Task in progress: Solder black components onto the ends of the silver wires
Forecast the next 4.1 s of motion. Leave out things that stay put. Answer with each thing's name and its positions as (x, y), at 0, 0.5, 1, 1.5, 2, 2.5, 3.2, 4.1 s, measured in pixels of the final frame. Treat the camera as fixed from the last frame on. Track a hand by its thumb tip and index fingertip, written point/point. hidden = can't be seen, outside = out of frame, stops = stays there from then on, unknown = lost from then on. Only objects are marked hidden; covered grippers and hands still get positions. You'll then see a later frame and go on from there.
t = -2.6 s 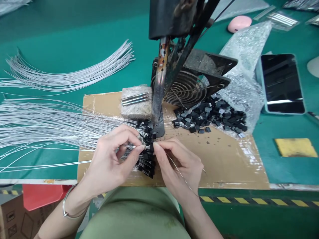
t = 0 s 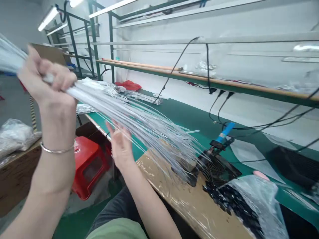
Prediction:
bundle of silver wires with black components: (107, 110) (144, 103) (149, 102) (145, 105) (89, 122) (87, 111) (98, 105) (98, 108)
left hand: (34, 47)/(73, 59) (129, 117)/(127, 119) (140, 124)/(144, 122) (138, 126)/(144, 135) (82, 130)/(77, 126) unknown

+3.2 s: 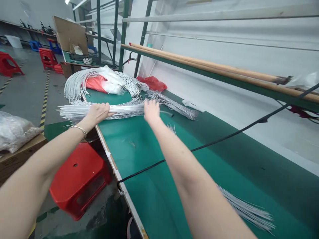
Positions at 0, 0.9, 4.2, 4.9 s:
left hand: (111, 115)/(106, 110) (133, 120)/(134, 114) outside outside
right hand: (139, 115)/(142, 108) (92, 174)/(97, 160) unknown

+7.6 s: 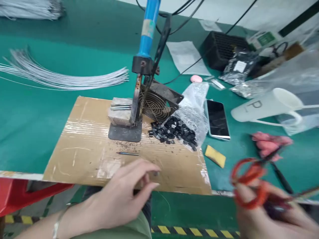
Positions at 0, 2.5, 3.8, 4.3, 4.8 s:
screwdriver with red and blue handle: (284, 202) (161, 130) (188, 120) (228, 136) (130, 182)
orange-handled scissors: (253, 178) (105, 142) hidden hidden (76, 135)
shiny metal soldering tip: (121, 109) (121, 109) (123, 110) (114, 128) (121, 161)
left hand: (151, 180)/(161, 171) (107, 140)/(100, 142) (111, 112)/(115, 113) (83, 138)/(98, 138) (107, 162)/(109, 169)
right hand: (233, 177)/(245, 177) (154, 131)/(165, 136) (185, 121)/(185, 125) (195, 127)/(191, 135) (129, 166)/(119, 165)

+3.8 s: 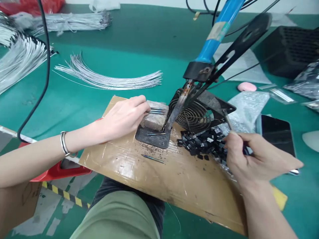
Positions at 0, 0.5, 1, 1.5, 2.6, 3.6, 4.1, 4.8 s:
screwdriver with red and blue handle: (235, 134) outside (158, 188) (206, 164) (199, 159) (198, 159) (196, 157) (194, 154)
shiny metal soldering tip: (156, 112) (146, 129) (151, 164) (179, 154) (175, 151) stops
left hand: (143, 112)/(146, 113) (116, 133)/(128, 135) (137, 161)/(139, 168) (164, 168)/(163, 168) stops
right hand: (231, 134)/(229, 139) (257, 146)/(243, 154) (159, 171)/(148, 166) (176, 154)/(174, 152) (172, 150)/(171, 155) (170, 150)/(172, 155) (167, 149)/(171, 153) (168, 148)/(171, 155)

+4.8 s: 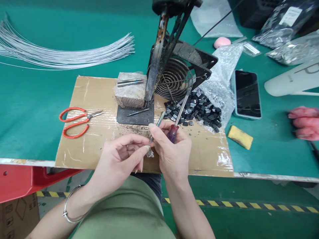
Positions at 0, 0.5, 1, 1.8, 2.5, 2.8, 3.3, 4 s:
screwdriver with red and blue handle: (177, 123) (174, 121) (163, 115) (188, 111) (183, 115) (189, 113) (192, 107) (186, 105)
shiny metal soldering tip: (158, 126) (152, 122) (145, 115) (145, 113) (145, 105) stops
left hand: (151, 148)/(151, 147) (147, 143)/(146, 142) (143, 135)/(141, 136) (146, 120)/(144, 123) (148, 112)/(148, 114) (148, 111)/(147, 113) stops
right hand: (149, 125)/(155, 131) (145, 122)/(151, 125) (138, 117)/(143, 120) (186, 113)/(176, 122) (179, 115)/(179, 120) (180, 113)/(184, 111) (180, 108)/(187, 113) (182, 106)/(188, 117)

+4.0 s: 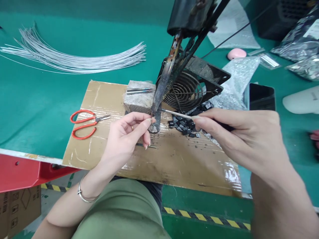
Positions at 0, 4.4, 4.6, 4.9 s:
screwdriver with red and blue handle: (194, 119) outside stops
pink earbud case: (237, 54) (237, 54) (237, 54) (244, 64)
small pink earbud: hidden hidden outside (306, 141)
left hand: (156, 121)/(153, 122) (186, 195)/(197, 191) outside (315, 33)/(296, 24)

